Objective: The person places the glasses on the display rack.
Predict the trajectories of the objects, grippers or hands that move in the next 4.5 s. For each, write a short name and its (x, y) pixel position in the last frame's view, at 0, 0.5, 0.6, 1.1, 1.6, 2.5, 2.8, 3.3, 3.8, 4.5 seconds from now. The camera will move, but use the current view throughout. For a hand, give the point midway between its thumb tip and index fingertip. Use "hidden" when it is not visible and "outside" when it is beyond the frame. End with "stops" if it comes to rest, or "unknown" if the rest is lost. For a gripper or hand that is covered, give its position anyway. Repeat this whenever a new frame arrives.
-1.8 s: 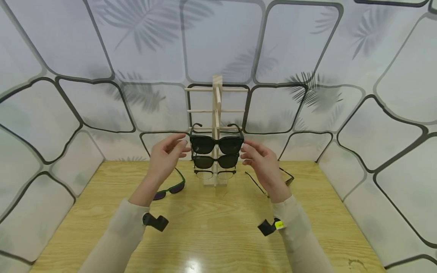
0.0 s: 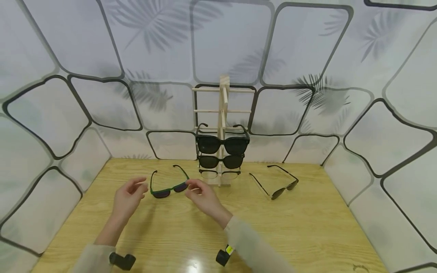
green-framed sunglasses with blue lenses: (171, 189) (171, 189) (171, 189) (172, 189) (172, 188) (169, 193) (168, 194) (163, 194) (158, 193) (156, 184)
left hand: (147, 180) (148, 185) (148, 185) (151, 184) (151, 185) (147, 188) (146, 190) (140, 188) (137, 184) (132, 176)
right hand: (185, 187) (185, 182) (185, 182) (184, 181) (185, 179) (186, 182) (184, 182) (182, 180) (179, 177) (176, 170)

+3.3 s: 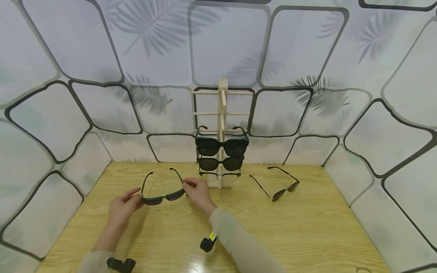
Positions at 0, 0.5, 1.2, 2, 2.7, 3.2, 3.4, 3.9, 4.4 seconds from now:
green-framed sunglasses with blue lenses: (163, 197) (158, 195) (155, 187) (156, 176) (163, 165) (173, 158) (179, 155) (191, 152) (201, 149)
left hand: (141, 191) (138, 187) (132, 179) (131, 166) (135, 154) (144, 145) (149, 141) (162, 138) (173, 134)
right hand: (182, 183) (179, 180) (176, 172) (181, 160) (191, 149) (204, 143) (210, 141) (223, 139) (233, 137)

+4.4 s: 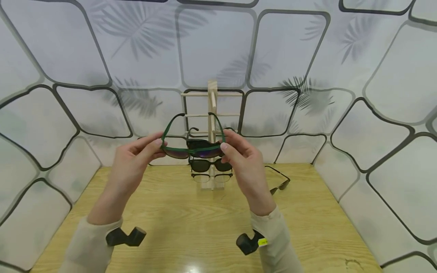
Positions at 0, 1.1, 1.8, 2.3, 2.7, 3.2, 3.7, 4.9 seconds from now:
green-framed sunglasses with blue lenses: (192, 151) (207, 139) (209, 135) (211, 129) (212, 127) stops
left hand: (164, 137) (181, 125) (184, 122) (185, 118) (186, 117) (188, 117) stops
right hand: (223, 138) (235, 130) (236, 126) (237, 122) stops

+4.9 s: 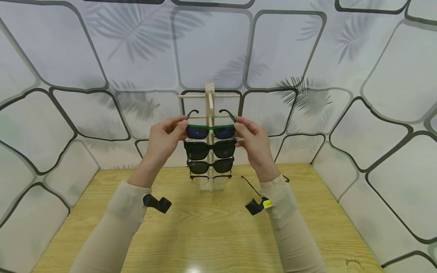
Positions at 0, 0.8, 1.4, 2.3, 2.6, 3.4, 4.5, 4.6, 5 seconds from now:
metal-framed aviator sunglasses: (284, 180) (284, 180) (284, 180) (284, 180) (284, 180) (272, 186) (273, 191) stops
left hand: (187, 120) (182, 143) (216, 176) (251, 195) (254, 194) (262, 194) (261, 195) stops
right hand: (235, 120) (251, 132) (265, 148) (282, 166) (286, 169) (287, 174) (289, 178) (288, 179) (286, 181)

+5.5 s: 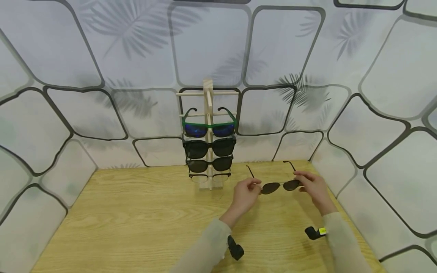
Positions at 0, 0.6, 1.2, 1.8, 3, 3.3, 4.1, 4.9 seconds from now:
metal-framed aviator sunglasses: (281, 184) (291, 171) (290, 164) (287, 154) (279, 129) (273, 123) (249, 108) (226, 102)
left hand: (261, 183) (268, 170) (265, 161) (261, 151) (248, 123) (241, 117) (216, 103) (192, 96)
right hand: (294, 173) (305, 158) (304, 152) (304, 142) (300, 116) (294, 111) (273, 96) (249, 91)

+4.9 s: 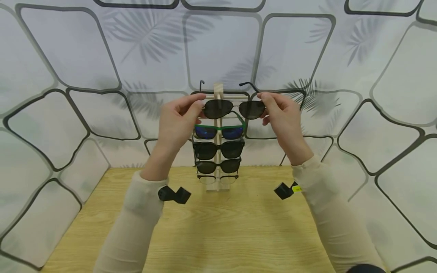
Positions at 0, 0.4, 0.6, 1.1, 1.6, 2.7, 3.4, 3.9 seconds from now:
metal-framed aviator sunglasses: (236, 105) (228, 105) (225, 104) (221, 103) stops
left hand: (204, 99) (197, 99) (196, 99) (192, 98) stops
right hand: (259, 95) (252, 96) (250, 96) (245, 97) stops

